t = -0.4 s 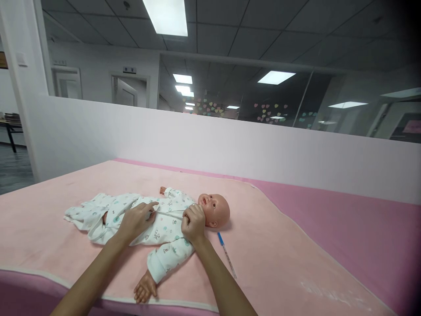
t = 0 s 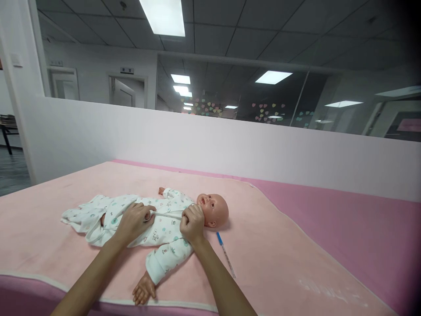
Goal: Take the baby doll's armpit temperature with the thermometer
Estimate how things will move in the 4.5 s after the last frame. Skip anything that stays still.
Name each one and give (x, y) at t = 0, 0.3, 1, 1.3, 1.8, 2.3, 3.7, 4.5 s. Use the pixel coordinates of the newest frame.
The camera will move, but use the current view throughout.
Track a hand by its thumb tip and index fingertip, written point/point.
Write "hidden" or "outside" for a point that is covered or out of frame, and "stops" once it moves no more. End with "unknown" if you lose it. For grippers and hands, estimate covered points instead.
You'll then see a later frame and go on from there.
thermometer with blue cap: (225, 254) (225, 254) (225, 254) (224, 249) (179, 202) hidden hidden hidden
left hand: (153, 214)/(155, 212) (163, 194)/(164, 195) (175, 196)/(176, 201) (174, 196)/(177, 199) (173, 196)/(177, 200) (174, 194)/(176, 187) (179, 205)/(175, 195) (177, 203)/(175, 195)
right hand: (187, 217)/(184, 221) (188, 214)/(182, 211) (224, 245)/(225, 238) (235, 259)/(234, 264) (189, 209)/(184, 214) (184, 206)/(179, 208) (217, 197)/(220, 202) (220, 201)/(213, 198)

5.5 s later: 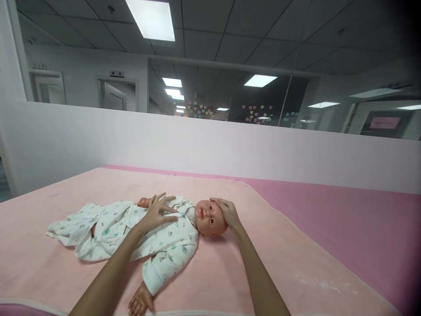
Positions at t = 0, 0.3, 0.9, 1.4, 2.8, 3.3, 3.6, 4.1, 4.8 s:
left hand: (178, 219)/(178, 214) (178, 218)/(178, 215) (170, 202)/(176, 205) (175, 206)/(177, 210) (178, 208)/(179, 204) (173, 205)/(176, 202) (170, 202)/(172, 198) stops
right hand: (215, 199)/(211, 199) (215, 200)/(211, 201) (208, 205)/(202, 201) (185, 217)/(177, 215) (213, 200)/(214, 200) (210, 202)/(209, 201) (206, 204)/(204, 201) stops

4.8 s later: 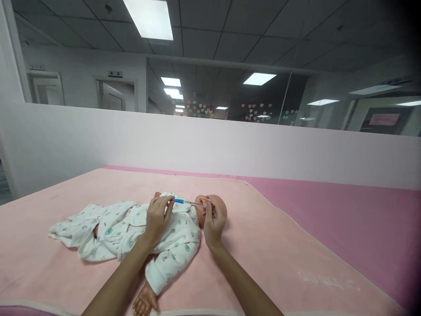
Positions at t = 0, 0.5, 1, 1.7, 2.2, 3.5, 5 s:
thermometer with blue cap: (189, 203) (213, 230) (229, 244) (239, 254) stops
left hand: (172, 203)/(174, 198) (177, 206)/(182, 198) (185, 203)/(190, 200) (186, 206)/(188, 204) (188, 208)/(189, 205) (180, 212)/(188, 205) (166, 222)/(175, 214)
right hand: (209, 204)/(205, 200) (221, 232)/(215, 232) (229, 242)/(225, 242) (188, 217)/(185, 211) (189, 214)/(186, 214) (190, 212)/(187, 208) (174, 218)/(173, 217)

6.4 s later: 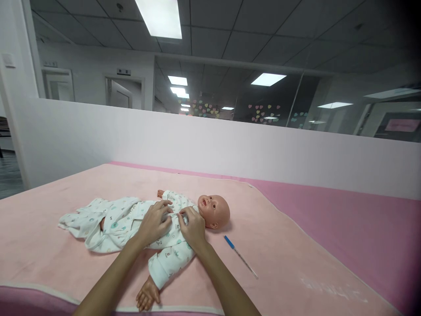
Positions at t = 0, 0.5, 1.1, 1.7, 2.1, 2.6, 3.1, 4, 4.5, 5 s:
left hand: (169, 216)/(173, 215) (168, 215)/(174, 215) (170, 221)/(173, 213) (156, 226)/(159, 216) (154, 222)/(159, 215) (153, 222)/(158, 215) (154, 221)/(159, 219) (153, 216)/(155, 219) stops
right hand: (181, 214)/(180, 215) (180, 214)/(179, 215) (182, 214)/(180, 216) (175, 214)/(171, 213) (159, 218)/(162, 217) (161, 217)/(163, 218) (162, 216)/(163, 218) (161, 216)/(163, 218) (164, 218)/(162, 220) (175, 222)/(168, 222)

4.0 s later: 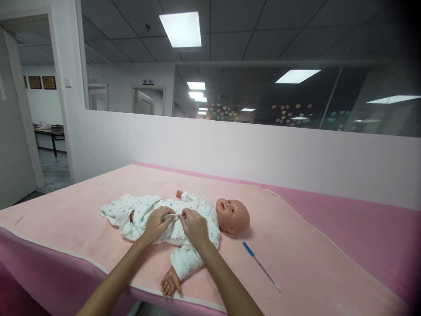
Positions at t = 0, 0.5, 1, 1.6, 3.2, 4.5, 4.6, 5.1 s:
thermometer with blue cap: (261, 266) (261, 266) (261, 266) (261, 266) (208, 227) hidden hidden (250, 260)
left hand: (174, 214)/(176, 218) (174, 214)/(175, 218) (175, 215)/(174, 216) (176, 218)/(174, 219) (189, 207)/(191, 211) (206, 216)/(208, 214) stops
right hand: (181, 215)/(183, 218) (184, 218)/(182, 220) (194, 222)/(187, 222) (194, 223)/(188, 223) (220, 213)/(231, 223) (226, 222)/(223, 219) (215, 209)/(211, 211) (212, 213)/(205, 205)

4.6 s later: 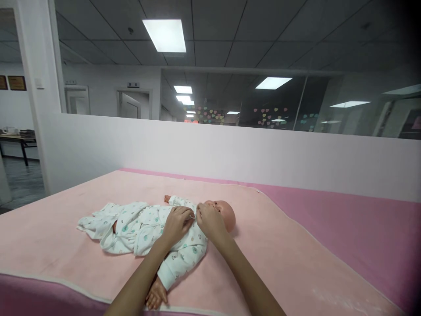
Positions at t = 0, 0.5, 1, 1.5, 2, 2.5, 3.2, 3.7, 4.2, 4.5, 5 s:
left hand: (192, 218)/(195, 218) (190, 218)/(193, 218) (189, 218)/(194, 216) (190, 217)/(195, 216) (188, 217)/(191, 209) (189, 217)/(193, 212) (190, 214)/(191, 215) (182, 218)/(182, 217) (176, 217)/(179, 218) (179, 221)/(180, 220) (177, 217)/(179, 216)
right hand: (201, 211)/(198, 213) (198, 214)/(192, 207) (197, 220)/(190, 211) (195, 220)/(189, 214) (194, 217)/(189, 208) (196, 214)/(191, 212) (195, 216)/(189, 214) (200, 215)/(193, 208) stops

